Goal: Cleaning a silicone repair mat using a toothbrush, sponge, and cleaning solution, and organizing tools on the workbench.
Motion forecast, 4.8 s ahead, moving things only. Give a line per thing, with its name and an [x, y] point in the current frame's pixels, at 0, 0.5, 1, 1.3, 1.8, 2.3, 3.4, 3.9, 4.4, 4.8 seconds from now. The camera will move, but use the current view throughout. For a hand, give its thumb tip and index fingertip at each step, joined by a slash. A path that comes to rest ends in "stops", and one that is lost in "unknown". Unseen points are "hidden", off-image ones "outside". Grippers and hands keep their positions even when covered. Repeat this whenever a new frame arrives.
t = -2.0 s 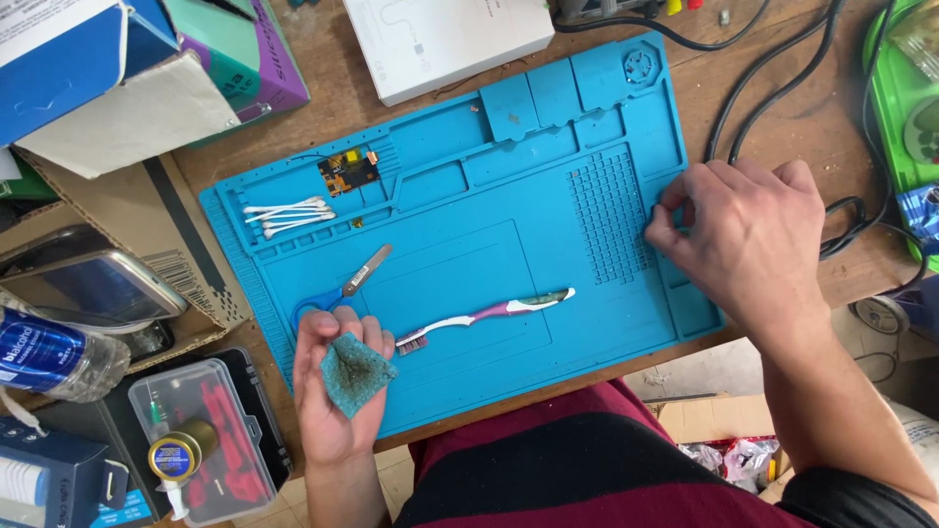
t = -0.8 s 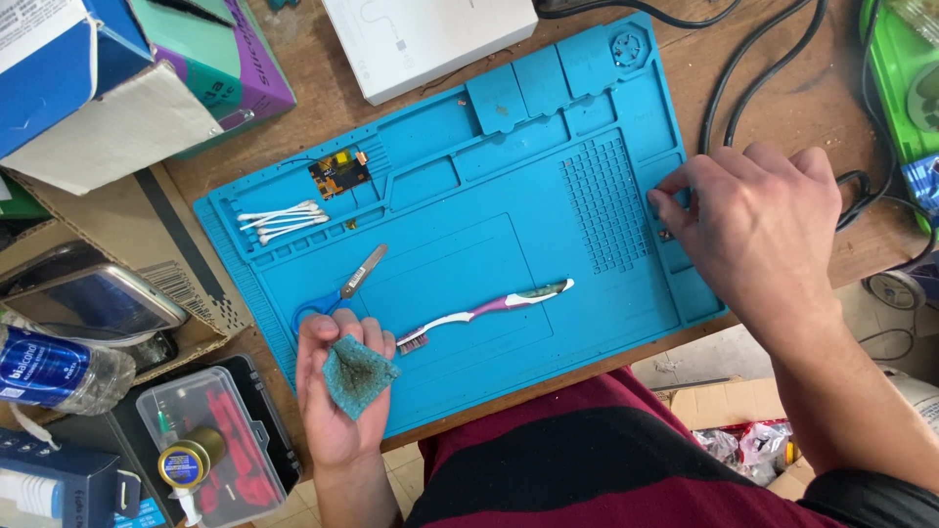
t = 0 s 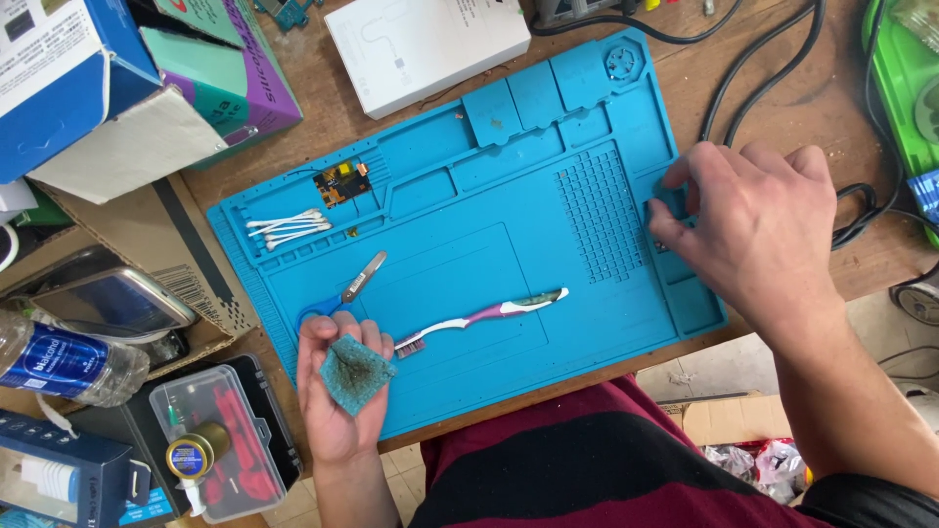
teal square sponge: [354, 374] [351, 373] [352, 376] [356, 377] [350, 379] [349, 386] [346, 389] [347, 384] [414, 408] [432, 400]
tiny black component: hidden hidden hidden hidden [672, 131] [632, 135] stops
left hand: [318, 355]/[335, 338] [323, 352]/[336, 337] [321, 354]/[336, 335] [327, 353]/[337, 337] [283, 353]/[332, 333] [304, 354]/[332, 332] [302, 354]/[329, 340] [303, 356]/[331, 336] [312, 439]/[359, 369] outside/[307, 436]
right hand: [661, 194]/[687, 185] [675, 202]/[693, 152] [675, 194]/[683, 157] [684, 192]/[683, 158] [690, 143]/[719, 111] [679, 130]/[707, 117] [607, 150]/[591, 123] [600, 206]/[612, 202] [416, 456]/[438, 411] [373, 450]/[397, 431]

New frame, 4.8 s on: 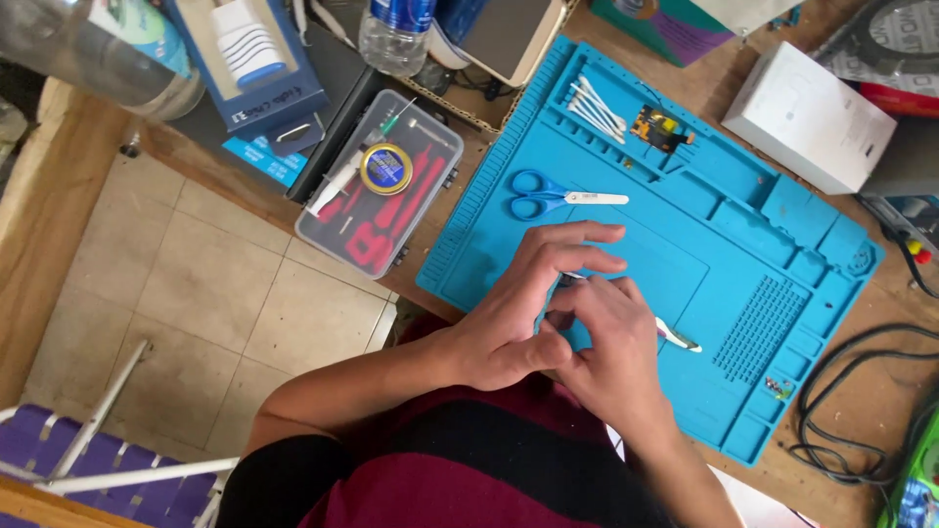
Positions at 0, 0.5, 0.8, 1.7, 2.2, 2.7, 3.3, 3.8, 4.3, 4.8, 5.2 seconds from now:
teal square sponge: [596, 332] [624, 342] [680, 372] [444, 153] [399, 115] stops
blue-handled scissors: [563, 197] [572, 197] [577, 197] [376, 242] [364, 242] [337, 228] [315, 225] stops
small clear bottle with blue label and flip cap: [399, 21] [399, 21] [399, 21] [399, 21] [448, 67] [507, 124] [695, 367] [699, 308] [861, 428] [837, 390] [835, 366]
purple and white toothbrush: [638, 314] [638, 314] [638, 314] [638, 314] [638, 314] [638, 314] [638, 314] [638, 314] [638, 314] [636, 320] [583, 266]
left hand: [555, 350]/[618, 267] [639, 306]/[645, 235] [561, 214]/[580, 199] [352, 224]/[362, 231] [351, 218]/[358, 224] [440, 316]/[422, 322] [709, 413]/[727, 336] [756, 379]/[741, 303] [660, 374]/[717, 323] [661, 337]/[672, 315] [614, 271]/[628, 261]
right hand: [540, 322]/[554, 327] [618, 340]/[639, 361] [673, 355]/[696, 388] [456, 234]/[443, 150] unknown

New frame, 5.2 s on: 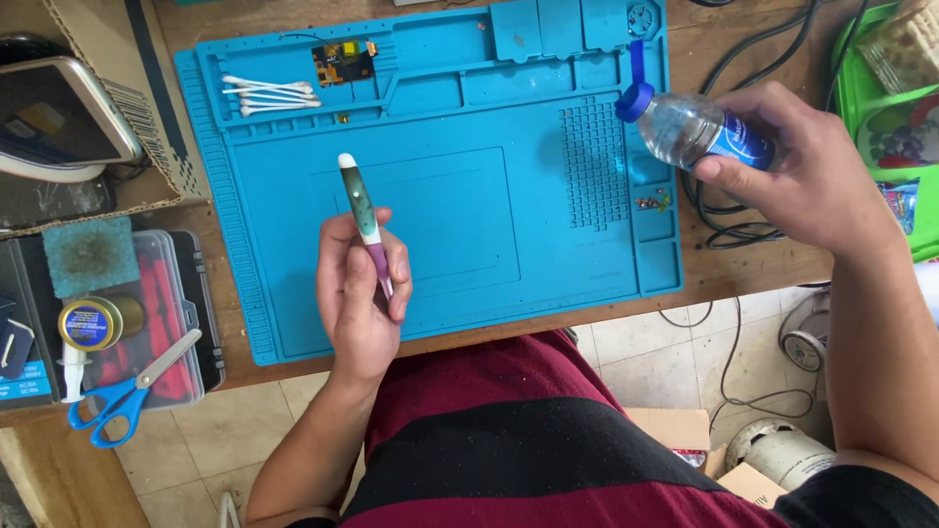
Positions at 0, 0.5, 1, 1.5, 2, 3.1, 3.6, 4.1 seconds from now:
small clear bottle with blue label and flip cap: [704, 135] [680, 147] [729, 162] [738, 173] [705, 181] [567, 156] [424, 194] [348, 216]
purple and white toothbrush: [373, 246] [377, 243] [381, 243] [378, 243] [333, 252] [125, 356] [114, 395] [81, 484]
left hand: [359, 251]/[387, 219] [364, 254]/[394, 225] [369, 251]/[398, 225] [367, 248]/[395, 222] [313, 251]/[358, 231] [97, 378]/[148, 352] [61, 422]/[119, 383] outside/[84, 467]
right hand: [699, 169]/[715, 116] [678, 185]/[696, 124] [722, 198]/[748, 144] [732, 212]/[763, 149] [707, 228]/[720, 148] [570, 213]/[569, 114] [426, 248]/[403, 155] [346, 262]/[334, 206]

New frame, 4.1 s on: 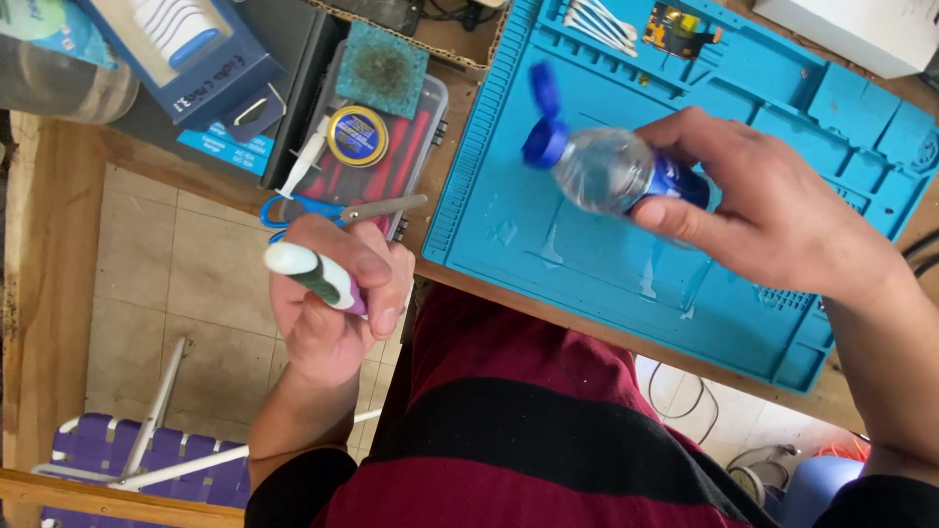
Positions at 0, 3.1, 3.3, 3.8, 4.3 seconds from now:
small clear bottle with blue label and flip cap: [624, 173] [242, 29] stops
purple and white toothbrush: [335, 286] [558, 292] [593, 298] [664, 141] [552, 263]
left hand: [322, 301]/[385, 276] [561, 308]/[575, 274] [583, 296]/[584, 268] [626, 350]/[636, 352] [603, 362]/[622, 374]
right hand: [641, 218]/[631, 158] [319, 77]/[458, 3] [505, 245]/[538, 165] [679, 188]/[671, 147] [592, 253]/[561, 239]

